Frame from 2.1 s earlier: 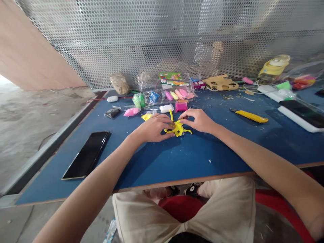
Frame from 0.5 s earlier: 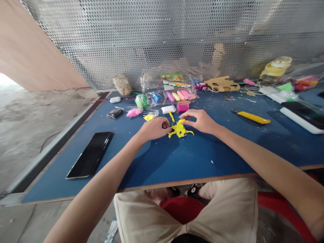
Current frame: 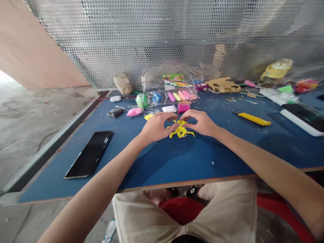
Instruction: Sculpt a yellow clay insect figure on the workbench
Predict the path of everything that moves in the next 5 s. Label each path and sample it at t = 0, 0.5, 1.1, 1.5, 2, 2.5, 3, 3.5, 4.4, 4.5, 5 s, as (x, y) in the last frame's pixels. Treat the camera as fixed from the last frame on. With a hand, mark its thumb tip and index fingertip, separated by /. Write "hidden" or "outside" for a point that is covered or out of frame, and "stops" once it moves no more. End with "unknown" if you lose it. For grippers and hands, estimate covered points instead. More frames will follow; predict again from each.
small yellow clay piece: (182, 122) (184, 123) (193, 103) (191, 105) (190, 107) (190, 108) (189, 109) (189, 111) (186, 117) (189, 120) (193, 116)
left hand: (178, 124)/(179, 118) (182, 125)/(180, 127) (180, 130)/(183, 129) (179, 132)/(182, 131) (179, 133)/(183, 128) (182, 147)/(183, 136) (181, 149)/(188, 132) (181, 146)/(186, 134) (177, 142)/(179, 136) (175, 140)/(180, 134) (174, 139)/(180, 136)
right hand: (182, 126)/(180, 121) (185, 126)/(179, 124) (197, 101)/(196, 102) (195, 103)/(194, 104) (194, 105)/(192, 106) (193, 107)/(192, 108) (193, 107)/(191, 108) (192, 109)/(191, 110) (191, 115)/(183, 117) (191, 117)/(185, 122) (189, 119)/(188, 121)

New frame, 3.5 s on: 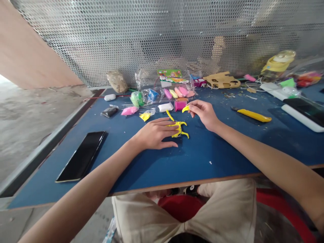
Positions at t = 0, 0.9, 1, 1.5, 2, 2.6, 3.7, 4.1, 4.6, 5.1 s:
small yellow clay piece: (186, 109) (182, 115) (185, 119) (190, 115) (183, 114) (176, 113) (173, 117) (174, 120) (175, 122) hidden
left hand: (177, 146)/(183, 133) (174, 142)/(176, 136) (172, 139)/(177, 133) (171, 139)/(177, 135) (179, 122)/(182, 116) (171, 113)/(175, 110) (175, 116)/(174, 111) (173, 116)/(174, 116) (173, 120)/(171, 121) (171, 122)/(172, 121)
right hand: (189, 107)/(188, 108) (187, 114)/(180, 116) (188, 115)/(182, 121) (185, 117)/(184, 120) (177, 115)/(169, 107) (176, 116)/(174, 112) (175, 116)/(172, 107) (176, 117)/(176, 117) (175, 119)/(175, 118) (180, 119)/(174, 119)

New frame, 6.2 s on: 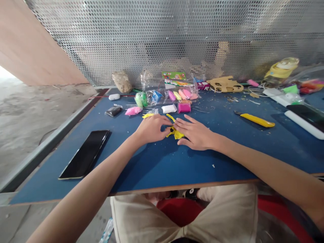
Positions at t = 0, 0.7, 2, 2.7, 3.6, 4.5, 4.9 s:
left hand: (168, 129)/(174, 127) (174, 134)/(179, 130) (176, 137)/(177, 127) (176, 137)/(175, 128) (176, 141)/(177, 131) stops
right hand: (177, 143)/(171, 127) (179, 143)/(174, 127) (184, 137)/(177, 123) (184, 137)/(175, 122) (185, 137)/(175, 124) (187, 142)/(176, 125) (187, 142)/(177, 127)

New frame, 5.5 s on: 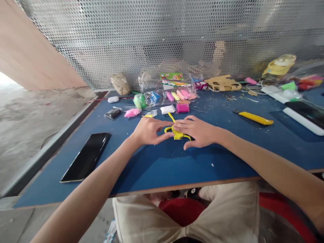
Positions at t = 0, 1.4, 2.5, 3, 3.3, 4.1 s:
left hand: (173, 135)/(174, 124) (168, 129)/(170, 128) (170, 131)/(173, 126) (173, 138)/(176, 132) (174, 140)/(178, 129) (175, 136)/(178, 127)
right hand: (183, 151)/(172, 128) (185, 152)/(173, 118) (188, 134)/(178, 111) (186, 141)/(177, 127) (186, 140)/(176, 123) (186, 137)/(177, 123)

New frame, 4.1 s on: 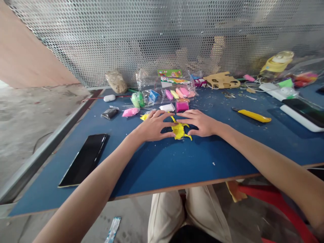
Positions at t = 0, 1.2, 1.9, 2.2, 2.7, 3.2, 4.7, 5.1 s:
right hand: (186, 136)/(177, 122) (183, 139)/(175, 123) (182, 136)/(176, 120) (182, 140)/(175, 126) (180, 143)/(172, 126) (180, 139)/(172, 123) (183, 135)/(178, 125) (188, 137)/(179, 126)

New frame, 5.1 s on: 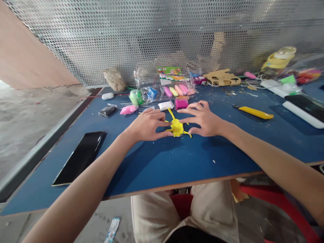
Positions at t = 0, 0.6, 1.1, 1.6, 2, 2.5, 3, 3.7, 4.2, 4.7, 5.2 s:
left hand: (173, 135)/(173, 126) (176, 141)/(177, 125) (176, 142)/(176, 126) (177, 141)/(178, 127) (176, 142)/(178, 130) (175, 142)/(177, 129) (173, 140)/(174, 130) (174, 138)/(174, 126) (174, 139)/(174, 126) (170, 139)/(169, 125) (173, 137)/(169, 125)
right hand: (186, 134)/(178, 123) (185, 140)/(175, 122) (185, 139)/(175, 124) (186, 138)/(176, 124) (186, 139)/(180, 127) (189, 142)/(179, 129) (191, 141)/(180, 130) (192, 143)/(178, 126) (192, 142)/(178, 127) (183, 140)/(171, 122) (182, 143)/(168, 121)

